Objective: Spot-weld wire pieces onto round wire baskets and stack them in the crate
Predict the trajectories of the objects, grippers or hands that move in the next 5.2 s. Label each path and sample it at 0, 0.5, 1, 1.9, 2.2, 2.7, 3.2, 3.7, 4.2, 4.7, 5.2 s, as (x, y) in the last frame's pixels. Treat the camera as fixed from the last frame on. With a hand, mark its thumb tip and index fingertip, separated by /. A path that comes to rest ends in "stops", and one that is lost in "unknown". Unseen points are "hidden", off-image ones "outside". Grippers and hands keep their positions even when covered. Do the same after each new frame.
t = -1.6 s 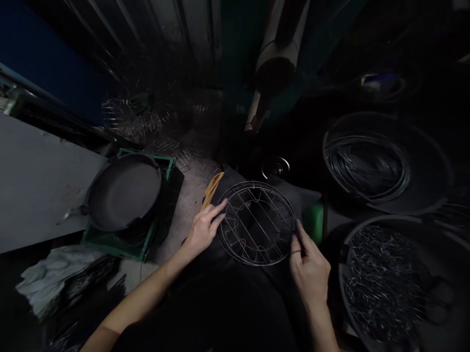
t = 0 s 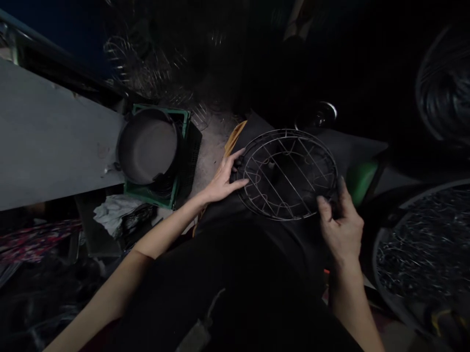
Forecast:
round wire basket: (286, 175) (285, 179) (281, 183) (313, 138) (304, 144) (295, 152) (289, 156) (297, 135) (287, 123) (281, 126) (280, 125)
small bent wire piece: hidden hidden hidden hidden hidden hidden hidden (322, 189) (318, 165) (315, 153) (318, 152)
left hand: (250, 182)/(244, 151) (263, 157)/(269, 122) (264, 160)/(261, 130) (266, 168)/(297, 48) (289, 160)/(359, 87) unknown

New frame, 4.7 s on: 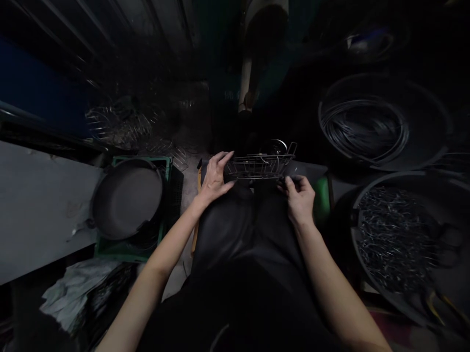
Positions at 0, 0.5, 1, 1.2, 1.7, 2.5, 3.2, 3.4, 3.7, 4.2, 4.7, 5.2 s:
round wire basket: (257, 167) (257, 167) (254, 170) (253, 169) (254, 172) (257, 175) (245, 155) (242, 154) (241, 154) (240, 151) (245, 147) (248, 134)
small bent wire piece: (286, 183) (287, 182) (281, 180) (282, 179) (284, 181) (308, 205) (255, 151) (250, 150) (250, 150) (252, 144) (249, 143) (250, 132)
left hand: (238, 180)/(231, 153) (227, 174)/(232, 145) (230, 177)/(234, 148) (231, 177)/(233, 149) (226, 176)/(233, 151) (230, 179)/(241, 153) (228, 167)/(242, 143) (226, 162)/(239, 140) (226, 161)/(239, 140) (227, 158)/(240, 139) (227, 156)/(241, 137) (227, 149)/(241, 128)
right hand: (286, 177)/(289, 180) (286, 183)/(286, 183) (283, 176)/(285, 180) (281, 177)/(285, 175) (283, 180)/(289, 161) (312, 204)/(308, 200) (254, 152)/(256, 157) (250, 150)/(251, 153) (248, 150)/(252, 154) (252, 146)/(255, 149) (248, 146)/(251, 148) (249, 137)/(251, 138)

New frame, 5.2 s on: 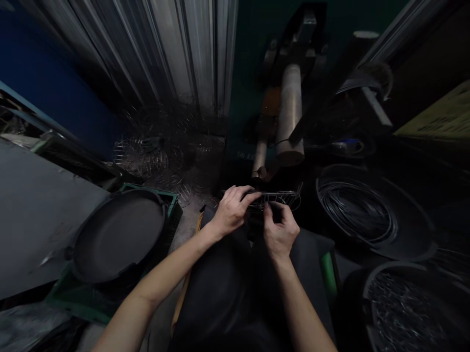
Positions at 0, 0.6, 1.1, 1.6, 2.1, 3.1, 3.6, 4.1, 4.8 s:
round wire basket: (264, 200) (264, 192) (263, 189) (262, 190) (261, 189) (263, 233) (259, 239) (264, 226) (261, 214)
small bent wire piece: (267, 199) (265, 190) (265, 186) (267, 190) (267, 189) hidden hidden hidden hidden
small bent wire piece: hidden hidden hidden hidden hidden hidden hidden (443, 342) (273, 214)
left hand: (244, 208)/(259, 194) (246, 200)/(258, 186) (246, 196)/(257, 182) (246, 195)/(258, 180) (248, 193)/(259, 181) (256, 232)/(275, 208) (239, 250)/(234, 212) (240, 227)/(252, 203) (240, 218)/(258, 201)
right hand: (267, 204)/(267, 204) (265, 196)/(266, 196) (266, 191)/(266, 191) (269, 196)/(266, 196) (268, 196)/(266, 196) (350, 271)/(350, 265) unknown

